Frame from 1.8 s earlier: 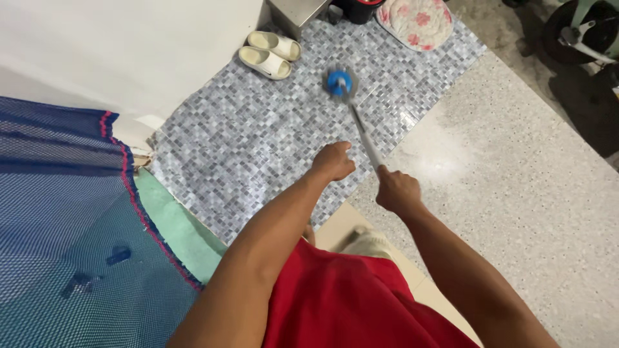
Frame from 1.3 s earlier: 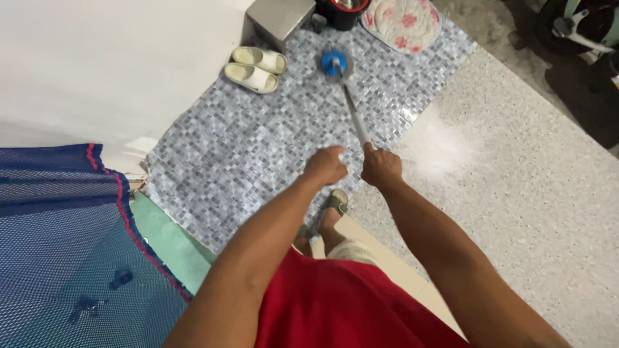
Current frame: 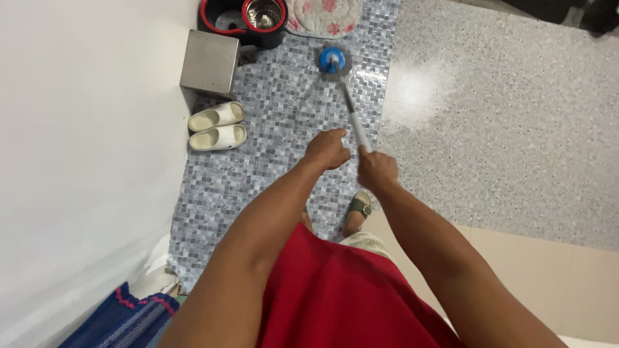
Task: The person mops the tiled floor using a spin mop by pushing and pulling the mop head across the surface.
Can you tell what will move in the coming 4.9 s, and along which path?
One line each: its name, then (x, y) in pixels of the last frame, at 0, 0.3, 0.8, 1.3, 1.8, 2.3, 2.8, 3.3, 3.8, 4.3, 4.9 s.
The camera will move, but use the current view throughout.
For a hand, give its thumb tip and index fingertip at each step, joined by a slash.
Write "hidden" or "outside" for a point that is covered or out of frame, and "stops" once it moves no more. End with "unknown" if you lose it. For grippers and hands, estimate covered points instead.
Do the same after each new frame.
spin mop with blue head: (333, 62) (339, 98) (354, 72) (355, 30) (349, 7) outside outside (344, 14) (356, 27) (379, 44) (363, 65)
left hand: (346, 153)/(342, 132) (333, 151)/(334, 132) (348, 144)/(348, 125) (352, 107)/(348, 87) (343, 75)/(343, 58) (332, 60)/(335, 48) (329, 67)/(336, 58) (331, 70)/(339, 61) (319, 79)/(328, 69) (314, 90)/(327, 83) (293, 124)/(309, 116)
right hand: (365, 164)/(362, 153) (377, 185)/(377, 173) (375, 170)/(374, 158) (373, 118)/(373, 108) (364, 111)/(364, 100) (365, 77)/(367, 68) (355, 88)/(361, 82) (345, 95)/(349, 88) (338, 118)/(345, 111) (326, 132)/(334, 125) (304, 138)/(313, 135)

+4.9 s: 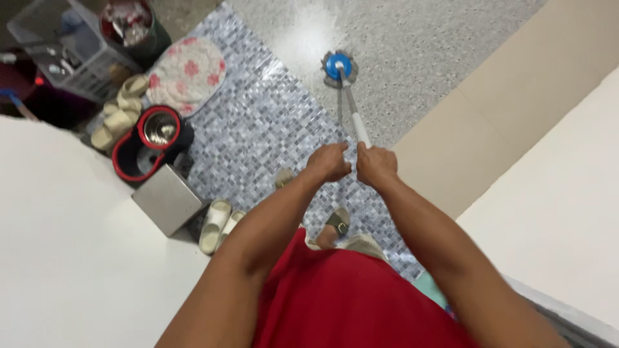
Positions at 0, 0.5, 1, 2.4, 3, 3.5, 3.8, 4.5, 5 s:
spin mop with blue head: (339, 68) (353, 114) (353, 133) (354, 124) (351, 140) (370, 134) (379, 128) (386, 119) (356, 188)
left hand: (348, 168)/(345, 147) (341, 177)/(341, 157) (342, 179)/(342, 159) (343, 176)/(347, 162) (343, 183)/(348, 167) (350, 180)/(356, 164) (365, 188)/(368, 175) (386, 208)/(383, 187) (371, 224)/(370, 201)
right hand: (365, 166)/(365, 155) (371, 205)/(370, 194) (372, 222)/(371, 207) (389, 203)/(395, 183) (357, 228)/(363, 212) (375, 216)/(378, 207) (389, 210)/(391, 199) (399, 212)/(404, 195) (403, 259)/(399, 245)

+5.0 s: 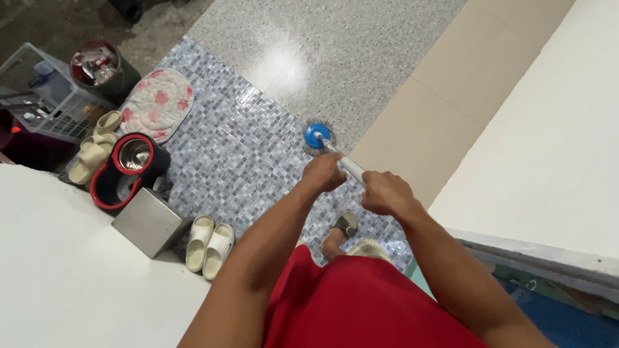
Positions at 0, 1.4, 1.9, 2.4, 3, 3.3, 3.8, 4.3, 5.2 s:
spin mop with blue head: (318, 136) (304, 129) (306, 136) (305, 107) (311, 78) (324, 88) (312, 121) (325, 103) (353, 80)
left hand: (342, 175)/(340, 157) (325, 189)/(321, 171) (335, 178)/(331, 162) (335, 151)/(328, 137) (323, 153)/(320, 139) (314, 159)/(314, 144) (307, 161)/(312, 149) (302, 161)/(307, 144) (337, 134)/(339, 119)
right hand: (370, 195)/(367, 186) (341, 183)/(341, 175) (359, 196)/(358, 186) (364, 163)/(360, 155) (360, 144)/(364, 145) (347, 160)/(350, 152) (320, 166)/(324, 160) (326, 179)/(329, 175) (367, 142)/(370, 136)

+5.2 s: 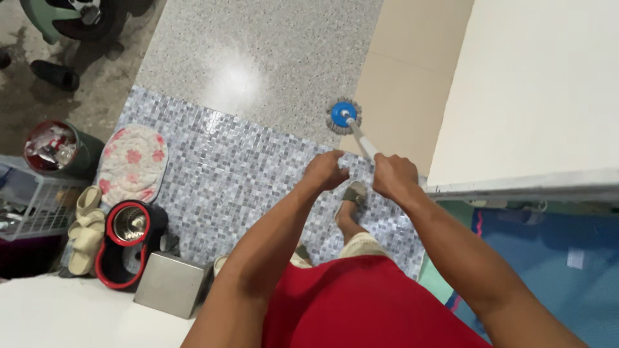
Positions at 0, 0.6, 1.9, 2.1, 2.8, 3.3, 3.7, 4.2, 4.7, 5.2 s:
spin mop with blue head: (344, 115) (357, 64) outside outside outside outside outside outside outside (333, 18)
left hand: (347, 172)/(340, 153) (368, 120)/(359, 103) (348, 53)/(345, 46) (347, 49)/(345, 36) (352, 29)/(347, 18) (346, 32)/(341, 23) (341, 40)/(340, 29) (327, 55)/(329, 47) (328, 62)/(333, 55) (336, 87)/(337, 79)
right hand: (382, 172)/(381, 163) (399, 125)/(396, 117) (382, 59)/(379, 50) (375, 32)/(373, 27) (369, 12)/(367, 6) (374, 31)/(373, 29) (383, 62)/(379, 56) (361, 69)/(362, 67) (360, 53)/(361, 48) (370, 96)/(362, 85)

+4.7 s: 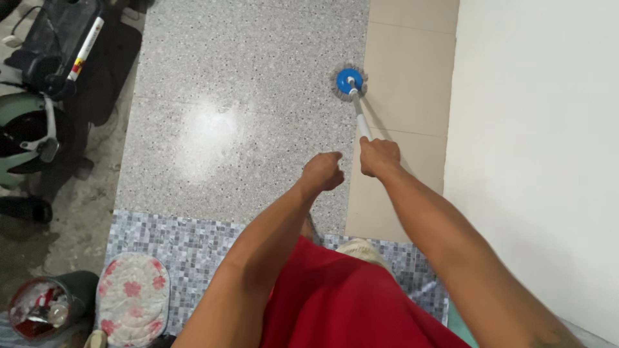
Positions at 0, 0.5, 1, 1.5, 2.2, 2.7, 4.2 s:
spin mop with blue head: (350, 82) (343, 149) (342, 160) (336, 183) (364, 233) (377, 269) (372, 317)
left hand: (337, 173)/(338, 160) (349, 193)/(347, 181) (346, 222)/(343, 208) (352, 268)/(351, 251) (396, 295)/(389, 277) (416, 307)/(408, 289) (418, 347)/(407, 327)
right hand: (370, 159)/(368, 150) (402, 230)/(388, 212) (388, 258)/(379, 240) (377, 274)/(372, 259) (435, 320)/(419, 295) (449, 306)/(430, 291) outside/(454, 336)

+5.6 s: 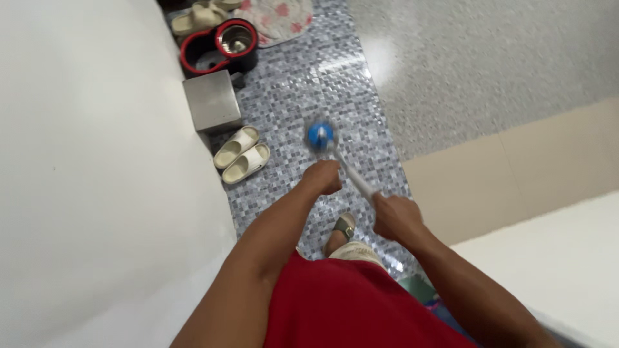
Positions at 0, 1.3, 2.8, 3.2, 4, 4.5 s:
spin mop with blue head: (321, 135) (309, 81) (354, 94) (355, 28) outside outside
left hand: (333, 183)/(335, 174) (340, 182)/(338, 163) (353, 154)/(353, 136) (345, 90)/(347, 76) (357, 15)/(356, 6) outside
right hand: (383, 220)/(381, 202) (357, 169)/(357, 155) (379, 164)/(382, 155) (368, 105)/(368, 102) (366, 18)/(366, 17) outside

